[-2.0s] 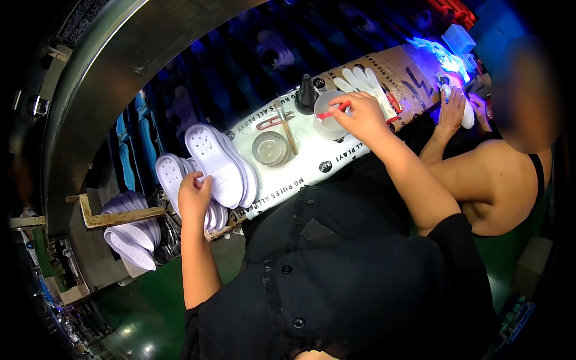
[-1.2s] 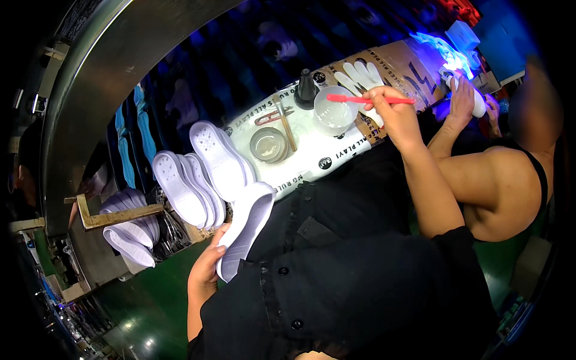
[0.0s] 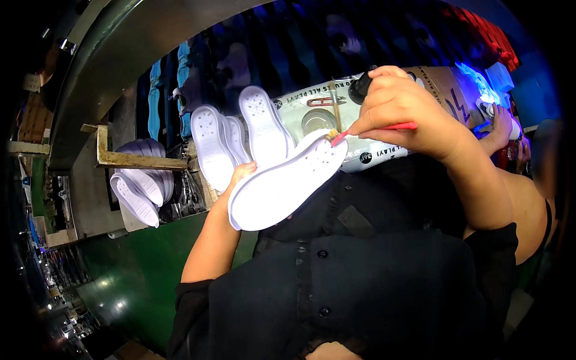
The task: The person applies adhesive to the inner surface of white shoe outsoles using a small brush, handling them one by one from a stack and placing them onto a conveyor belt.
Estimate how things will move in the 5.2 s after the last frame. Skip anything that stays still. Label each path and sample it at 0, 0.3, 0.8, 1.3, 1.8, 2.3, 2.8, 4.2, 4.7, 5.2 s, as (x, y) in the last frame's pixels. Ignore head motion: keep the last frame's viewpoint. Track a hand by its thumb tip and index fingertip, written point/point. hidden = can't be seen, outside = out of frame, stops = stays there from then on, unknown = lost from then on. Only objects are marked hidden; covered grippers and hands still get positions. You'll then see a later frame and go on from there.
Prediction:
red toothbrush: (373, 130) (359, 151) (419, 124) (461, 169) (431, 151) (416, 134) (407, 112) (361, 146) (396, 139) (460, 169)
white shoe outsole: (288, 180) (277, 165) (265, 144) hidden hidden hidden hidden hidden hidden hidden
white shoe outsole: (212, 148) (212, 148) (212, 148) (212, 148) (212, 148) (212, 148) (255, 190) (278, 162) (264, 129) hidden
left hand: (249, 158)/(296, 164) (237, 164)/(284, 156) (218, 139)/(264, 124) unknown
right hand: (366, 140)/(359, 135) (359, 156)/(356, 150) (422, 130)/(413, 119) (462, 170)/(456, 164) (434, 150)/(428, 147) (422, 133)/(414, 130) (405, 112)/(402, 111) (363, 151)/(362, 147) (398, 146)/(395, 135) (461, 169)/(457, 164)

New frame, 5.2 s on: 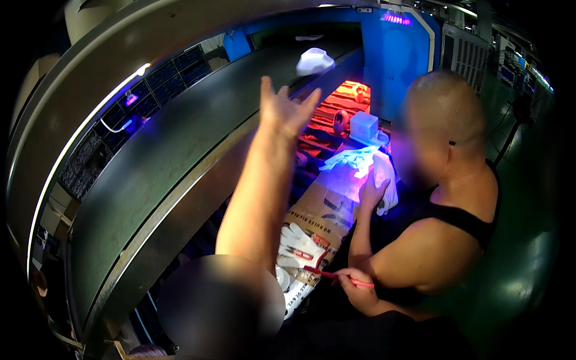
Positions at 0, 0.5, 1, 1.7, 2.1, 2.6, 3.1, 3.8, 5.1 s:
red toothbrush: (339, 277) (317, 286) (296, 273) (288, 272) (257, 301) (238, 334) (255, 313) (283, 284) (299, 275)
white shoe outsole: (202, 323) (202, 323) (213, 324) outside (226, 344) (238, 345) (225, 344) (201, 341) hidden
white shoe outsole: (187, 342) (187, 342) (187, 342) (187, 342) (187, 342) (187, 342) (187, 342) (187, 342) (207, 347)
left hand: (268, 83)/(292, 91) (193, 302)/(196, 295) (216, 332)/(197, 326) outside (203, 338)/(233, 334) (215, 333)/(245, 334) (201, 345)/(234, 334) (178, 334)/(208, 320) (206, 355)/(201, 354)
right hand: (339, 278)/(335, 276) (318, 286)/(314, 286) (297, 271)/(293, 272) (285, 272)/(285, 273) (260, 304)/(254, 299) (242, 336)/(232, 337) (257, 315)/(254, 313) (287, 287)/(282, 284) (299, 274)/(295, 274)

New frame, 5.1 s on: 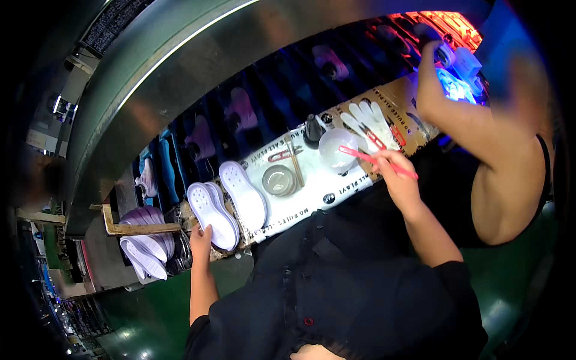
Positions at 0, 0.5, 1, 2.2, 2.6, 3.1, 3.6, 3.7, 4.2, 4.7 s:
red toothbrush: (378, 162) (368, 146) (338, 173) (292, 229) (346, 174) (426, 194) (396, 187) (393, 185) (379, 157) (366, 150)
white shoe outsole: (212, 216) (244, 259) (246, 224) (244, 211) (215, 202) hidden hidden hidden hidden hidden
white shoe outsole: (244, 195) (244, 195) (244, 195) (244, 195) (244, 195) (244, 195) (244, 195) (244, 195) (242, 194) (232, 221)
left hand: (209, 226)/(202, 225) (222, 266)/(230, 253) (211, 210)/(248, 215) (205, 215)/(240, 193) (176, 208)/(220, 190) outside (245, 151)/(247, 144) (231, 190)/(227, 181) (238, 201)/(227, 194) (221, 230)/(222, 222)
right hand: (379, 160)/(373, 159) (363, 144)/(360, 144) (347, 173)/(339, 164) (296, 234)/(292, 229) (346, 182)/(342, 173) (425, 196)/(421, 191) (397, 189)/(394, 186) (395, 186)/(390, 183) (379, 155)/(373, 155) (363, 148)/(359, 149)

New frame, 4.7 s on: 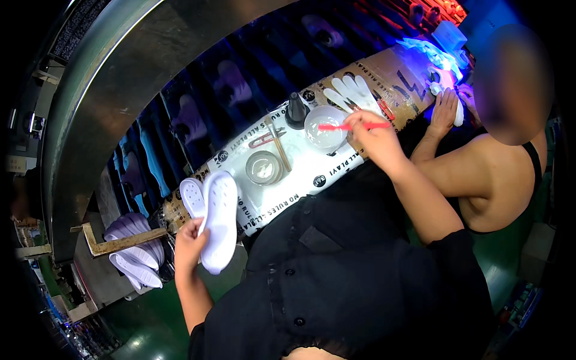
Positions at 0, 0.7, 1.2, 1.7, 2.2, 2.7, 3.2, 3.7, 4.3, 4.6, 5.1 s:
red toothbrush: (354, 127) (294, 228) (294, 210) (304, 188) (331, 169) (438, 163) (413, 155) (372, 142) (352, 134) (362, 128) (269, 238)
white shoe outsole: (219, 222) (243, 233) (253, 232) (227, 228) (201, 202) hidden hidden hidden hidden hidden hidden
white shoe outsole: (193, 202) (193, 202) (193, 202) (193, 202) (193, 202) (193, 202) (193, 202) (208, 212) (237, 255) (229, 251) (249, 222)
left hand: (209, 231)/(209, 222) (214, 209)/(256, 200) (226, 207)/(265, 209) (201, 229)/(239, 195) (166, 208)/(199, 182) unknown
right hand: (351, 125)/(346, 126) (297, 238)/(281, 236) (293, 221)/(275, 222) (305, 197)/(300, 191) (342, 176)/(334, 165) (445, 164)/(443, 160) (418, 155)/(414, 152) (373, 142)/(365, 139) (351, 130)/(346, 131) (365, 127)/(356, 121) (268, 252)/(253, 254)

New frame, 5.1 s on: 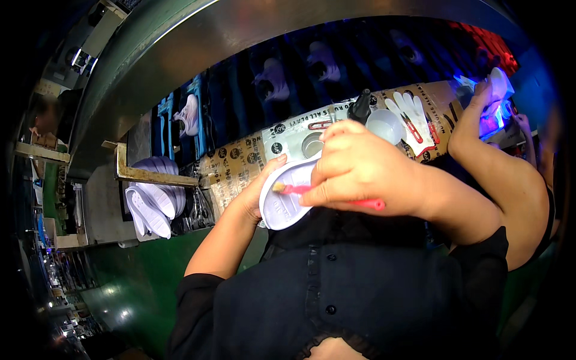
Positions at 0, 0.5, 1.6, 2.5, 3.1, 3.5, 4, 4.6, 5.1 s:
red toothbrush: (331, 195) (375, 156) (440, 185) (394, 133) stops
white shoe outsole: (292, 192) (286, 193) (470, 84) hidden hidden hidden hidden hidden hidden
stack of white outsoles: (151, 207) (151, 207) (151, 207) (151, 207) (151, 207) (148, 214) (149, 213) (201, 249) (192, 199)
stack of white outsoles: (161, 180) (161, 180) (161, 180) (161, 180) (161, 180) (161, 180) (166, 188) (220, 222) (224, 180)
white shoe outsole: hidden hidden hidden (162, 188) (162, 188) (162, 188) (170, 183) (234, 214) (229, 175)
left hand: (280, 152)/(309, 168) (260, 154)/(309, 167) outside/(439, 29) (234, 213)/(239, 211) (150, 225)/(146, 230) (158, 210)/(158, 210) (161, 214)/(163, 214) (225, 251)/(218, 244) (205, 196)/(196, 198)
right hand: (328, 206)/(316, 203) (372, 165)/(366, 159) (451, 187)/(451, 182) (396, 132)/(395, 136) (303, 179)/(289, 166) (176, 210)/(191, 180) (175, 198)/(189, 168) (246, 230)/(250, 195) (251, 198)/(255, 165)

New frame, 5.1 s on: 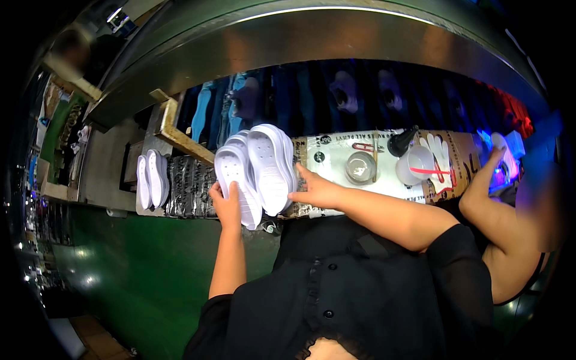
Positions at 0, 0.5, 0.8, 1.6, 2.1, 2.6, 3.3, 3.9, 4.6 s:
stack of white outsoles: (237, 182) (263, 169) stops
stack of white outsoles: (275, 172) (292, 169) (292, 169) (292, 169) (292, 169) (292, 169) (292, 169) (292, 169) hidden
white shoe outsole: (269, 170) (265, 170) (264, 171) (263, 178) (277, 213) (269, 173) (280, 151) (291, 135) (283, 157)
wooden-handled brush: (375, 159) (375, 159) (380, 158) (394, 153) (393, 172) (384, 171) (387, 171) (383, 187) (388, 189)
left hand: (233, 185)/(220, 185) (231, 203)/(224, 192) (257, 183)/(247, 170) (256, 183)/(254, 173) (268, 227)/(273, 213) (284, 200)/(278, 185) (298, 179)/(288, 164) (322, 177)/(307, 157) (322, 181)/(316, 157)
right hand: (289, 197)/(296, 167) (386, 170)/(382, 161) (380, 155)/(375, 154) (396, 152)/(389, 150) (395, 163)/(381, 169) (376, 171)/(373, 167) (382, 168)/(378, 167) (376, 186)/(370, 184) (379, 185)/(376, 184)

